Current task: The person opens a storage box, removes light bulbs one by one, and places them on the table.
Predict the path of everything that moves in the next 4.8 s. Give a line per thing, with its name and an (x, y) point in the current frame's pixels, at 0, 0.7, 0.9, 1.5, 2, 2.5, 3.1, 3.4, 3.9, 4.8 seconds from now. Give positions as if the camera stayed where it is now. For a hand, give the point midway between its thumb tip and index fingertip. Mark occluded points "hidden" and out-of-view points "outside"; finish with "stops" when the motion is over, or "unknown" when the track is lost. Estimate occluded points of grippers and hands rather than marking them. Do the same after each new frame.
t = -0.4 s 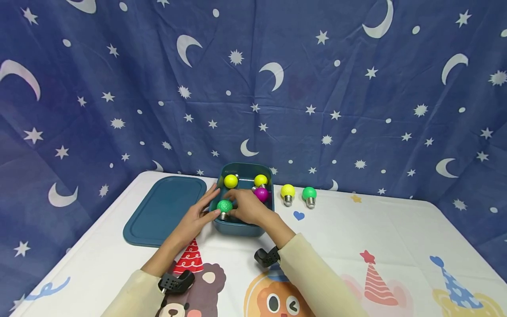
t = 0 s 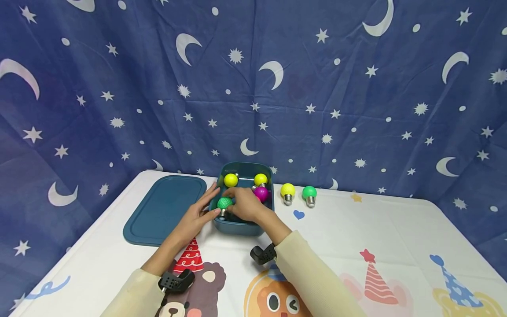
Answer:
green light bulb: (224, 205) (224, 205) (224, 206) (226, 205) (253, 191) (292, 187) (324, 179) (333, 182) (333, 191) (328, 197)
right hand: (223, 202) (221, 204) (222, 204) (222, 205) (248, 191) (287, 185) (320, 175) (329, 178) (330, 187) (327, 191)

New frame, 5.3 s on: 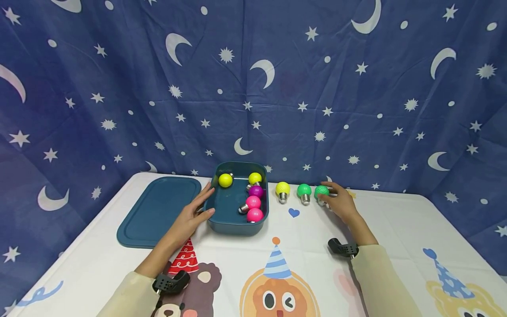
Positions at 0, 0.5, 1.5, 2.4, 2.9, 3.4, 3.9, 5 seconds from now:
pink light bulb: (255, 215) (255, 215) (255, 215) (255, 215) (255, 215) (255, 215) (243, 216) (218, 206)
right hand: (320, 188) (321, 187) (321, 174) (272, 182) (244, 194) (236, 197) (233, 199) (219, 199)

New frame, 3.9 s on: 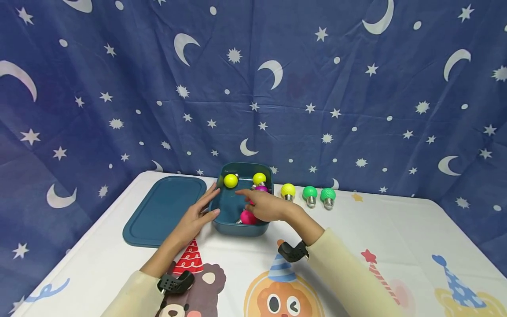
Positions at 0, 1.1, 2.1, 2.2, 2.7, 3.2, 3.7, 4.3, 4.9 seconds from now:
pink light bulb: (248, 217) (224, 207) (224, 198) (224, 198) (230, 196) (255, 182) (281, 171) (332, 167) (356, 183)
right hand: (238, 200) (225, 199) (222, 195) (221, 195) (227, 193) (253, 178) (281, 166) (332, 160) (357, 175)

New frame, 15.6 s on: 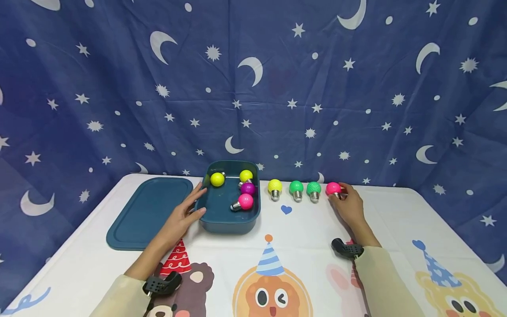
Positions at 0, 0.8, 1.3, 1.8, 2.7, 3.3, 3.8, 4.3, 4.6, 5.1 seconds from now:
right hand: (336, 189) (338, 190) (338, 190) (338, 189) (338, 188) (338, 188) (340, 183) (302, 170) (271, 174) (238, 188)

